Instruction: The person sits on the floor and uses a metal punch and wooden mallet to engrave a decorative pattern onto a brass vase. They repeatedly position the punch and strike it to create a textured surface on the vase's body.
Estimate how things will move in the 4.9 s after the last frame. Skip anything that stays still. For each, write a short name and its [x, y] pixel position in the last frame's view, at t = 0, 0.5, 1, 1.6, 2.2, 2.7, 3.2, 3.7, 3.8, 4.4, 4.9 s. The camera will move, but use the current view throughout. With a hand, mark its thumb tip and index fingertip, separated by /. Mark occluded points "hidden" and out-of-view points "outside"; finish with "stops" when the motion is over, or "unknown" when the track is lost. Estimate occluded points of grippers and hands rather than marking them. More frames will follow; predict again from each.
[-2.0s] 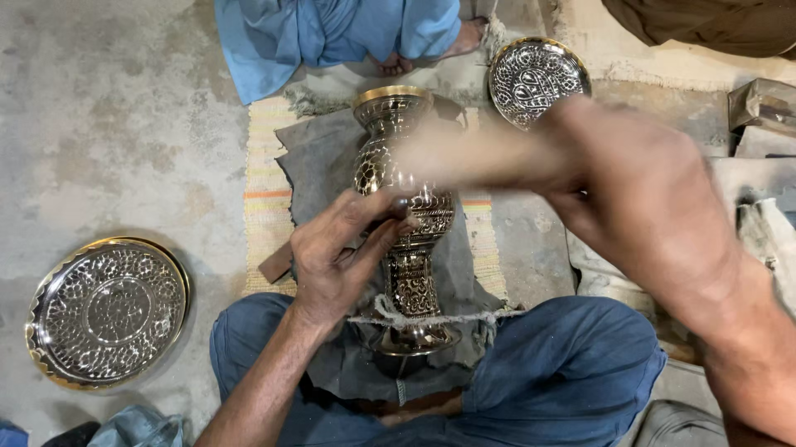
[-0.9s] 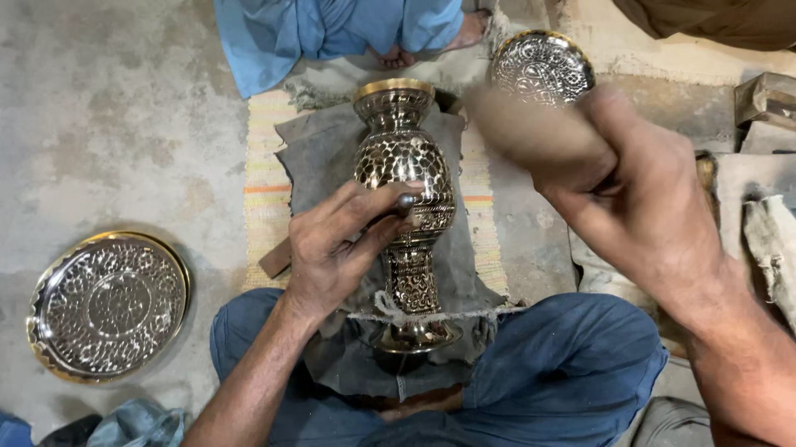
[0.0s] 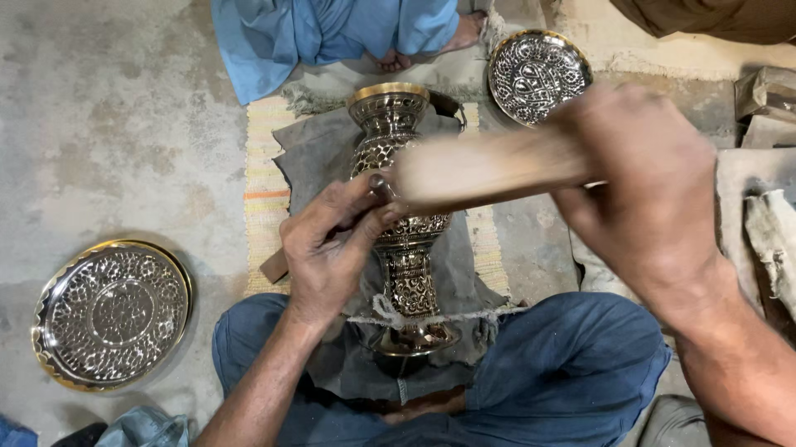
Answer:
wooden mallet stick: [547, 159] [550, 161] [577, 154] [602, 144] [549, 186] [562, 169] [576, 164] [549, 185] [614, 133] [525, 178] [477, 186]
dark metal punch: [376, 191] [388, 192] [401, 194] [410, 193] [397, 200] [412, 197] [412, 197] [401, 193] [415, 187] [353, 157] [310, 136]
left hand: [385, 213]/[377, 176] [395, 216]/[389, 175] [398, 219]/[406, 177] [404, 221]/[417, 177] [399, 217]/[414, 173] [402, 223]/[423, 179] [400, 222]/[418, 184] [406, 212]/[413, 168] [410, 214]/[419, 169] [395, 210]/[398, 172] [310, 143]/[325, 129]
right hand: [557, 143]/[560, 115] [553, 162]/[559, 138] [572, 146]/[581, 121] [544, 172]/[568, 145] [558, 189]/[562, 165] [562, 178]/[572, 146] [539, 181]/[571, 162] [553, 192]/[558, 160] [549, 176]/[567, 166] [536, 183]/[541, 161] [453, 207]/[448, 176]

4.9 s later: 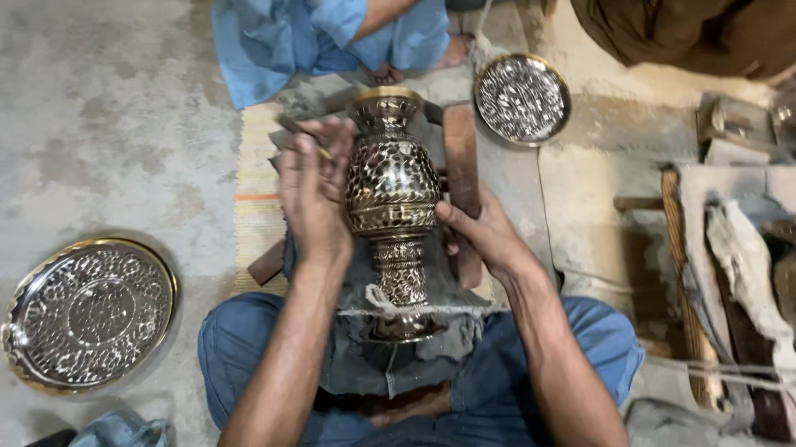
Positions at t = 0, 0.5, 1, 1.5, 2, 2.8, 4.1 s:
wooden mallet stick: [464, 192] [494, 195] [515, 195] [533, 183] [559, 178] [523, 204] [515, 190]
dark metal punch: [306, 138] [397, 200] [405, 194] [405, 194] [413, 195] hidden [410, 198]
left hand: [306, 145]/[321, 133] [413, 213]/[414, 183] [418, 214]/[415, 181] [415, 212]/[413, 182] [417, 216]/[415, 186] [412, 212]/[412, 188] [418, 217]/[423, 180]
right hand: [441, 211]/[436, 183] [462, 205]/[471, 189] [509, 213]/[528, 162] [530, 187]/[544, 149] [515, 186]/[555, 157] [526, 218]/[539, 195] [519, 216]/[533, 185]

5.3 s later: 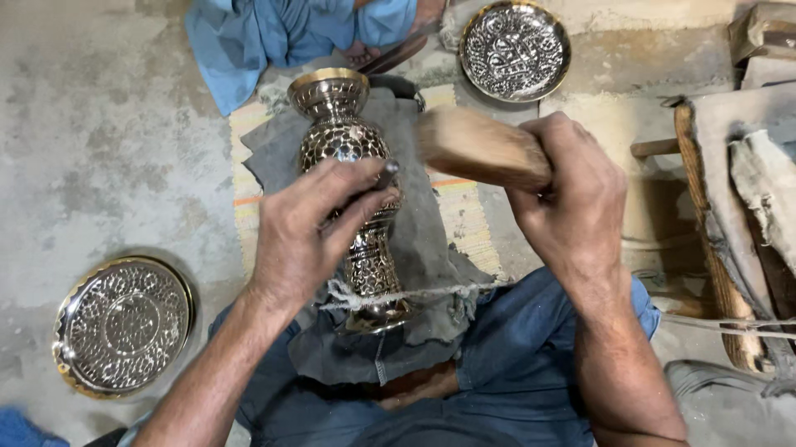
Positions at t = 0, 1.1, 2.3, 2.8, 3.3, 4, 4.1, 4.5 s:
wooden mallet stick: [516, 159] [507, 191] [508, 206] [505, 208] [520, 204] [519, 201] [513, 202] [568, 193]
dark metal punch: [378, 179] [395, 195] [400, 196] [400, 193] [405, 194] [403, 192] [401, 192] [397, 184]
left hand: [383, 203]/[380, 166] [390, 218]/[399, 184] [404, 217]/[418, 183] [406, 218]/[421, 184] [402, 219]/[421, 189] [398, 216]/[419, 183] [399, 215]/[415, 179] [403, 207]/[410, 169]
right hand: [509, 164]/[522, 135] [500, 214]/[518, 158] [509, 211]/[516, 193] [502, 209]/[507, 197] [515, 195]/[528, 187] [509, 203]/[526, 189] [507, 199]/[526, 190] [524, 181]/[545, 183]

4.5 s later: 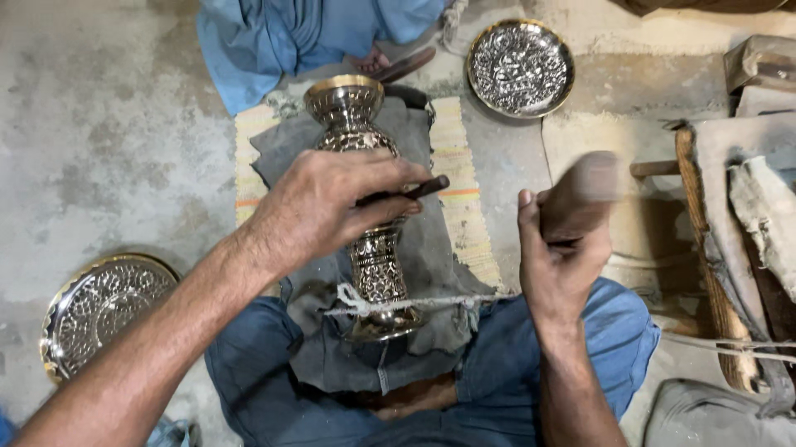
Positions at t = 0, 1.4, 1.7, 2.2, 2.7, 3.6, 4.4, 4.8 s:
wooden mallet stick: [572, 209] [520, 193] [604, 171] [542, 196] [552, 188] [540, 198] [567, 195] [516, 208]
right hand: [529, 196]/[549, 197] [504, 210]/[525, 169] [526, 170]/[538, 179] [503, 200]/[532, 194] [505, 201]/[525, 198] [499, 194]/[525, 192] [502, 198]/[515, 204] [480, 212]/[495, 207]

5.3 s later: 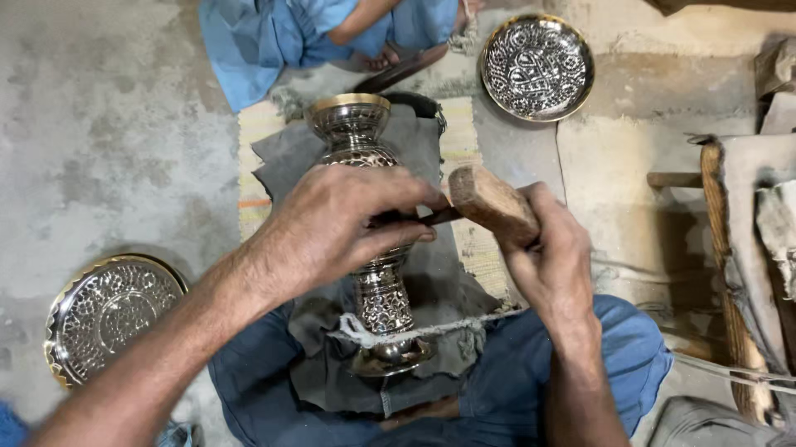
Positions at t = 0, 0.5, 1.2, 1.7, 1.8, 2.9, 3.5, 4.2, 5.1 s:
wooden mallet stick: [507, 216] [483, 138] [489, 95] [470, 112] [469, 116] [488, 109] [531, 63] [508, 160] [537, 160]
dark metal punch: [417, 220] [360, 206] [362, 202] [364, 199] [365, 199] [371, 195] [366, 197] hidden hidden
left hand: [427, 243]/[436, 204] [381, 222]/[354, 198] [384, 210]/[358, 197] [385, 213]/[359, 197] [385, 212]/[358, 198] [387, 214]/[362, 191] [383, 210]/[360, 184] [387, 232]/[370, 205] [389, 227]/[382, 208]
right hand: [505, 225]/[519, 209] [475, 148]/[466, 107] [460, 91]/[439, 53] [476, 132]/[473, 81] [478, 147]/[475, 84] [477, 156]/[483, 92] [465, 118]/[488, 23] [492, 156]/[500, 127] [536, 145]/[539, 135]

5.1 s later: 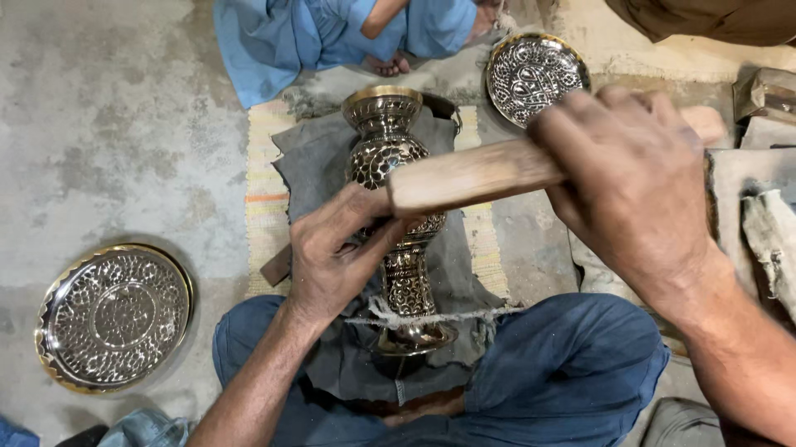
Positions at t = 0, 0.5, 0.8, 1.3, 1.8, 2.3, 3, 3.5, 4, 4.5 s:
wooden mallet stick: [553, 159] [551, 168] [564, 162] [542, 184] [609, 131] [563, 152] [569, 163] [564, 163] [578, 173] [559, 175]
dark metal punch: hidden [402, 205] [403, 206] [403, 201] [403, 197] [409, 191] [416, 193] stops
left hand: [408, 220]/[404, 199] [408, 225]/[403, 195] [411, 232]/[408, 194] [405, 225]/[406, 194] [409, 220]/[400, 187] [416, 221]/[408, 179] [415, 223]/[420, 182] [411, 220]/[418, 178] [413, 221]/[424, 182] [410, 220]/[427, 182]
right hand: [552, 145]/[557, 135] [545, 171]/[552, 136] [539, 170]/[555, 135] [539, 185]/[550, 167] [552, 156]/[590, 122] [546, 179]/[550, 168] [537, 177]/[555, 151] [521, 181]/[552, 145] [533, 192]/[553, 175] [551, 197]/[553, 184]

